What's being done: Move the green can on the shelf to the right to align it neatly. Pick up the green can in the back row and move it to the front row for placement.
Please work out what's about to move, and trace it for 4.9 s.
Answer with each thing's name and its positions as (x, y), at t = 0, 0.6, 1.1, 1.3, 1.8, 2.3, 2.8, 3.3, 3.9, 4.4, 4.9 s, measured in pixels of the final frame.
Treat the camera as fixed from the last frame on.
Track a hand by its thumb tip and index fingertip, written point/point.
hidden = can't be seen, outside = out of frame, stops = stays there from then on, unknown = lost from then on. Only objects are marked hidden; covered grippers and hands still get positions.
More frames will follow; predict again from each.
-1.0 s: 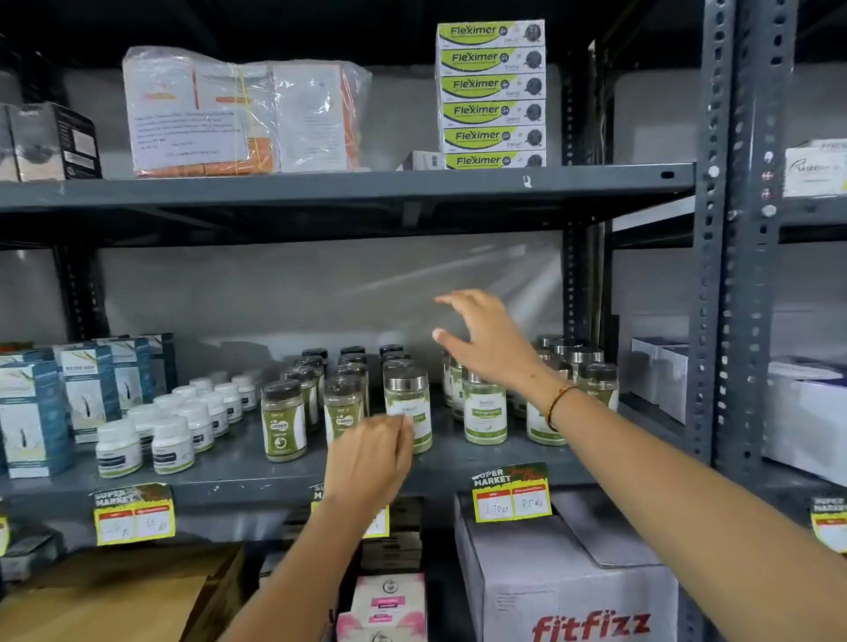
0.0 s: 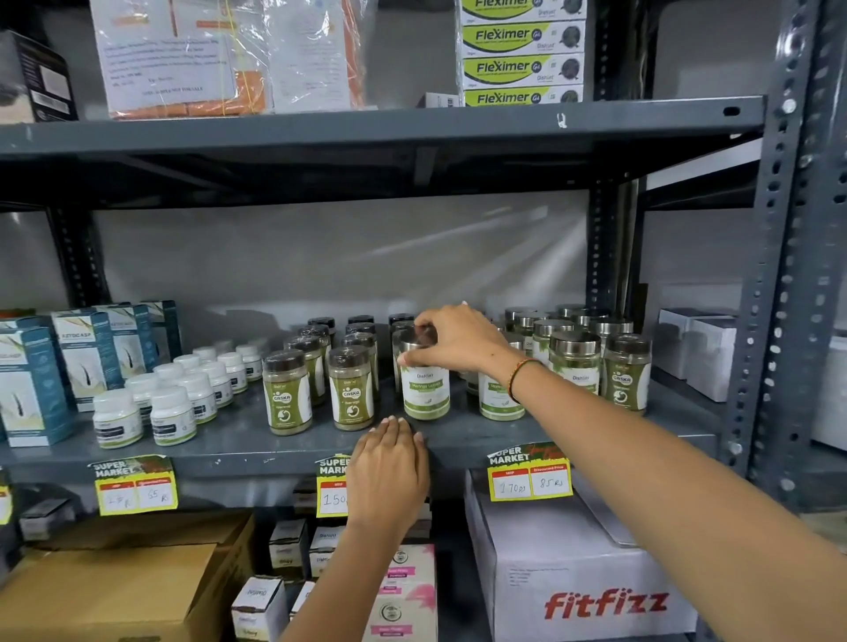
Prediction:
silver-lidded jar with white-green label: (423, 375) (583, 329) (688, 380) (688, 385) (682, 385) stops
dark-lidded jar with olive green label: (626, 373) (626, 373) (626, 373) (626, 373) (626, 373) (626, 373) (627, 374) (608, 280) (437, 336) (418, 378) (415, 379)
left hand: (416, 435)/(404, 422) (417, 443)/(404, 445) (417, 446)/(402, 448) (418, 448)/(401, 448) (420, 448)/(401, 450) (419, 449)/(398, 450) (420, 449)/(400, 448) (418, 446)/(398, 447) (415, 446)/(402, 444) (418, 446)/(403, 443) (418, 438)/(404, 432)
right hand: (395, 354)/(420, 335) (555, 298)/(569, 285) (646, 354)/(679, 333) (648, 359)/(689, 343) (648, 362)/(691, 348) (610, 326)/(621, 294) (610, 363)/(606, 336) (589, 287)/(585, 245) (426, 331)/(424, 294) (404, 368)/(399, 337) (404, 371)/(400, 332)

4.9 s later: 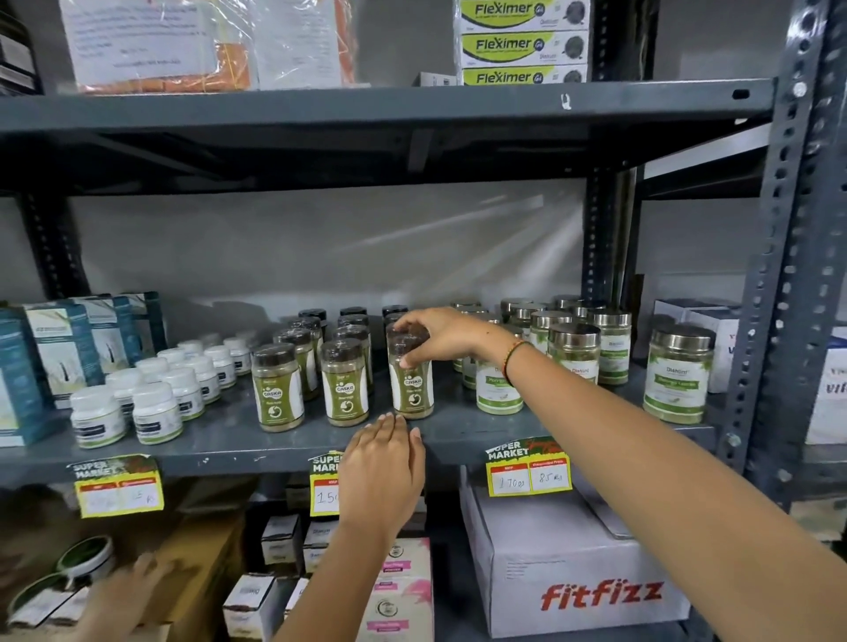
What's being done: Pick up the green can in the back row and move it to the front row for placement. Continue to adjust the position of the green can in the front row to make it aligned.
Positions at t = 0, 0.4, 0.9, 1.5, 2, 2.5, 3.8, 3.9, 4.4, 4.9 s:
silver-lidded jar with white-green label: (678, 373) (678, 373) (678, 373) (676, 377) (649, 371) stops
left hand: (415, 434)/(399, 427) (414, 437)/(398, 432) (414, 442)/(396, 438) (413, 442)/(397, 440) (415, 441)/(397, 439) (416, 441)/(397, 438) (416, 435)/(400, 427) (416, 434)/(400, 425) (418, 434)/(400, 423) (417, 430)/(403, 444)
right hand: (400, 364)/(395, 324) (456, 335)/(457, 304) (632, 330)/(639, 314) (656, 348)/(668, 334) (629, 349)/(623, 321) (587, 311)/(594, 290) (421, 348)/(419, 308) (407, 358)/(408, 320) (400, 369)/(405, 330) (402, 357)/(415, 312)

